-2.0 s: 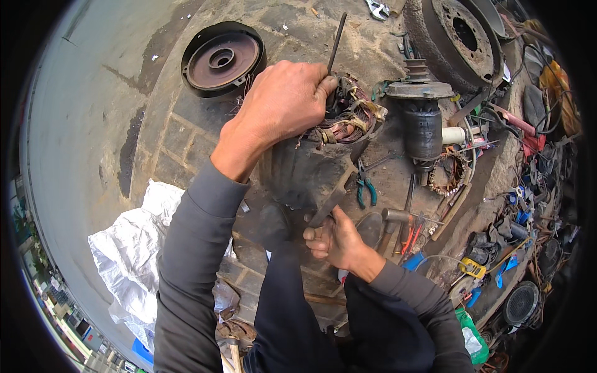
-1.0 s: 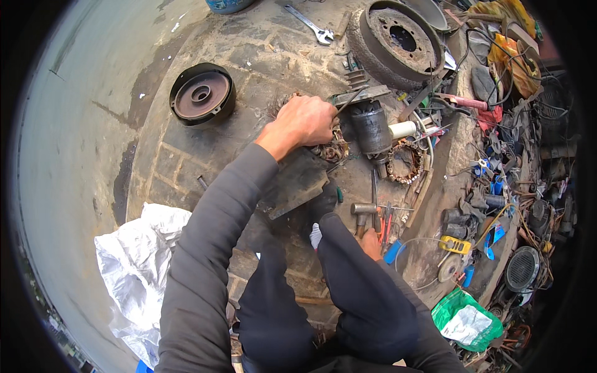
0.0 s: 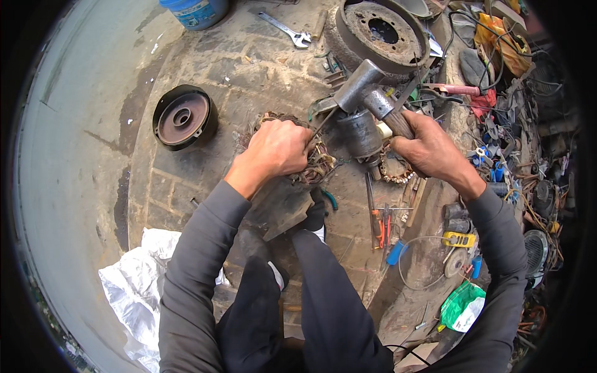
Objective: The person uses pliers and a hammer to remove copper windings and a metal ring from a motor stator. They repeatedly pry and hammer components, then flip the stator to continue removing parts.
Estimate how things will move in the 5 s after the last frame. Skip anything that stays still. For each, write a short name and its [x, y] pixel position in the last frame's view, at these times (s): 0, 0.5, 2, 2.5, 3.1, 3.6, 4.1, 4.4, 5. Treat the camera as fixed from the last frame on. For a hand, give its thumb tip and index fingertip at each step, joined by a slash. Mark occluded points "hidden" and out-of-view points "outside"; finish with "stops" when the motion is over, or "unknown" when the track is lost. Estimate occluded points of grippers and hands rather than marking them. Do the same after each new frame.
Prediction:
motor stator with copper windings: [287, 177] [283, 186] [284, 183] [286, 184] [287, 186] [273, 175] stops
hammer with wooden handle: [371, 96] [387, 78] [351, 242] stops
dark metal punch rod: [323, 124] [327, 125] [325, 126] [371, 181] hidden hidden hidden hidden hidden
left hand: [307, 146]/[293, 146] [308, 148]/[298, 147] [311, 149]/[298, 144] [316, 148]/[299, 148] [317, 133]/[307, 133] [208, 193]/[210, 190] [261, 219]/[264, 217] [260, 217]/[264, 219] [219, 241]/[225, 246]
right hand: [401, 133]/[404, 132] [401, 132]/[399, 131] [346, 86]/[340, 102] [371, 182]/[375, 188] [328, 125]/[318, 114] [316, 131]/[313, 130] [315, 138]/[312, 135] stops

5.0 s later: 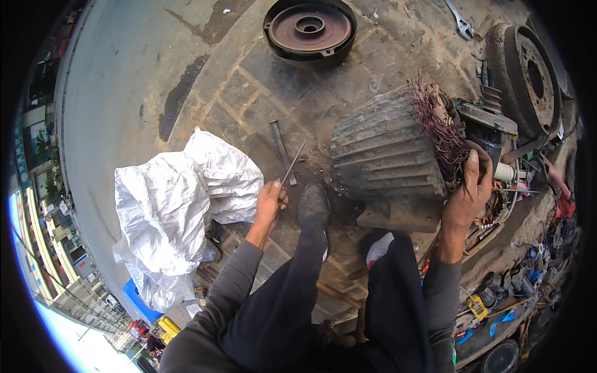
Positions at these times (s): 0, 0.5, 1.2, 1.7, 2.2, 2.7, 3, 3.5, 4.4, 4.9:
motor stator with copper windings: [396, 152] [392, 155] [408, 151] [346, 152] [395, 160] [405, 149] [403, 149] [396, 154] stops
thin steel rod: [293, 164] [293, 143] [297, 140] stops
left hand: [280, 179]/[283, 187] [279, 165]/[280, 170] [376, 119]/[373, 99] [321, 167]/[307, 142] [320, 179]/[317, 157] [399, 200]/[413, 176] [390, 216]/[407, 196] [386, 233]/[398, 204] [395, 227]/[392, 218] [397, 231]/[397, 219]
right hand: [476, 152]/[468, 142] [468, 161]/[461, 149] [473, 176]/[458, 161] [411, 130]/[425, 114] [460, 140]/[464, 127] [409, 228]/[419, 207] [391, 239]/[396, 225] [434, 225]/[428, 223] [427, 233]/[425, 229] [407, 247]/[406, 234]

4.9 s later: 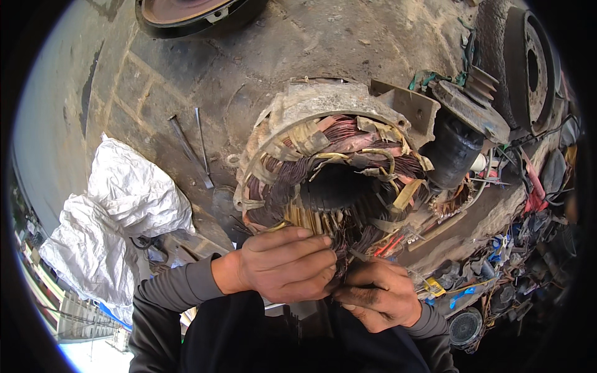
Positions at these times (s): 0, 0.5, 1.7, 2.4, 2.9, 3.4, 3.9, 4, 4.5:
motor stator with copper windings: [331, 173] [334, 173] [310, 174] [320, 179] [326, 176] stops
left hand: [329, 279]/[328, 269] [324, 276]/[325, 269] [307, 277]/[305, 272] [313, 275]/[312, 272] [312, 274]/[318, 268] [326, 273]/[325, 268] [317, 273]/[315, 267] [313, 271]/[315, 266] [322, 275]/[342, 254]
right hand: [341, 300]/[337, 293] [335, 299]/[329, 296] [388, 264]/[378, 262] [394, 257]/[385, 258] [390, 250]/[382, 253] [398, 250]/[389, 252] [349, 292]/[355, 284] [339, 295]/[346, 289] [355, 296]/[363, 286]

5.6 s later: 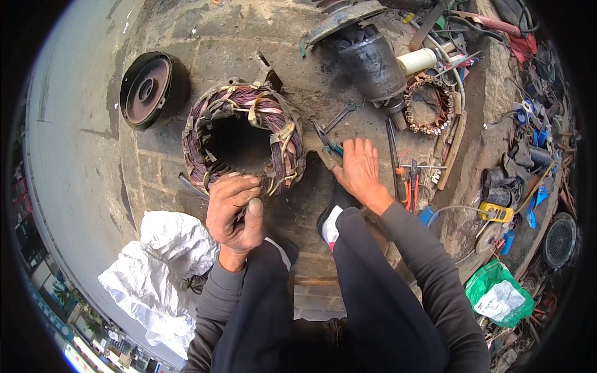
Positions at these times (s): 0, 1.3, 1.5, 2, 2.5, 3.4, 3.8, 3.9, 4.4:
motor stator with copper windings: [243, 140] [255, 139] [254, 141] [253, 143] [251, 143] [251, 143] [252, 144] [250, 142] [255, 141]
green-handled needle-nose pliers: [329, 145] [266, 166] [260, 166] [264, 174] [254, 178] [247, 177] [254, 188] [264, 188] [289, 196]
left hand: [258, 197]/[254, 191] [284, 233]/[282, 214] [282, 234]/[281, 216] [284, 240]/[285, 225] [283, 241]/[285, 226] [283, 239]/[284, 226] [281, 239]/[284, 223] [283, 237]/[285, 222] [286, 235]/[289, 224]
right hand: [338, 162]/[348, 148] [347, 167]/[351, 152] [337, 169]/[349, 153] [331, 180]/[357, 165] [317, 188]/[348, 171] [310, 181]/[340, 170] [317, 207]/[337, 198] [326, 213]/[341, 200] [339, 231]/[345, 223]

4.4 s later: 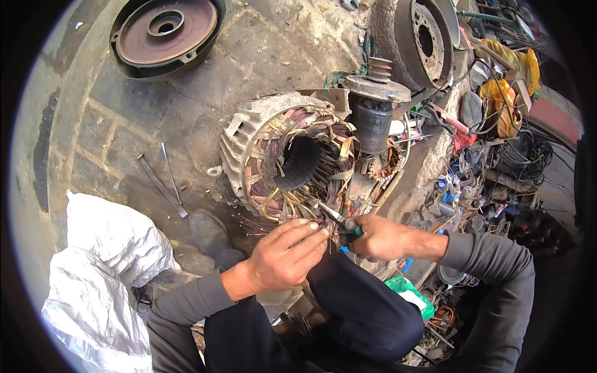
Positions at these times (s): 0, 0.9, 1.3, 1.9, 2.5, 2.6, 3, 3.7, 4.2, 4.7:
motor stator with copper windings: [289, 159] [293, 157] [291, 157] [296, 160] [292, 162] [291, 161] [287, 160] [297, 159] [302, 158] [320, 168]
green-handled needle-nose pliers: [342, 222] [335, 221] [335, 221] [339, 226] [331, 228] [330, 229] [324, 226] [358, 224] [353, 202] [332, 186]
left hand: [313, 252]/[322, 243] [304, 241]/[309, 243] [305, 243]/[310, 246] [309, 246]/[315, 248] [304, 247]/[311, 243] [303, 249]/[313, 240] [299, 242]/[306, 243] [308, 231]/[324, 211] [306, 216]/[317, 211] [297, 230]/[305, 211]
right hand: [350, 248]/[345, 242] [340, 247]/[340, 233] [353, 244]/[351, 236] [338, 245]/[336, 234] [332, 241]/[330, 232] [331, 241]/[329, 231] [327, 239]/[326, 230] [371, 243]/[367, 235] [345, 208]/[336, 206] [328, 197]/[339, 189]

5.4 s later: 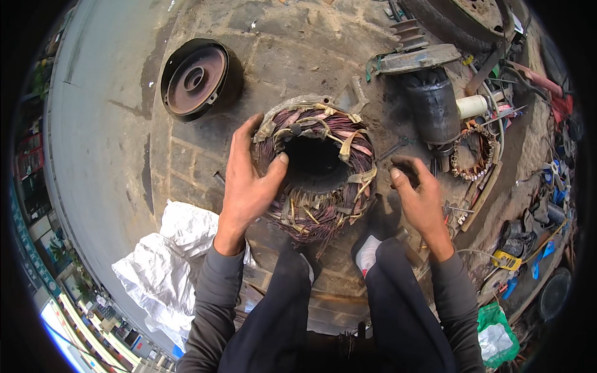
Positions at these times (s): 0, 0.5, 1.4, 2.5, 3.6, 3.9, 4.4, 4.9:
motor stator with copper windings: [314, 168] [313, 167] [323, 165] [329, 168] [326, 209] [327, 207] [320, 210] [318, 211]
left hand: [283, 158]/[259, 118] [266, 151]/[257, 119] [258, 147]/[261, 124] [295, 165]/[266, 116] [300, 264]/[274, 199] [296, 263]/[275, 195] [293, 265]/[271, 199] [277, 266]/[268, 197]
right hand: [394, 172]/[396, 160] [387, 174]/[385, 162] [391, 181]/[388, 170] [347, 87]/[346, 85] [381, 166]/[370, 134] [383, 168]/[375, 136] [378, 172]/[370, 142] [374, 180]/[369, 148]

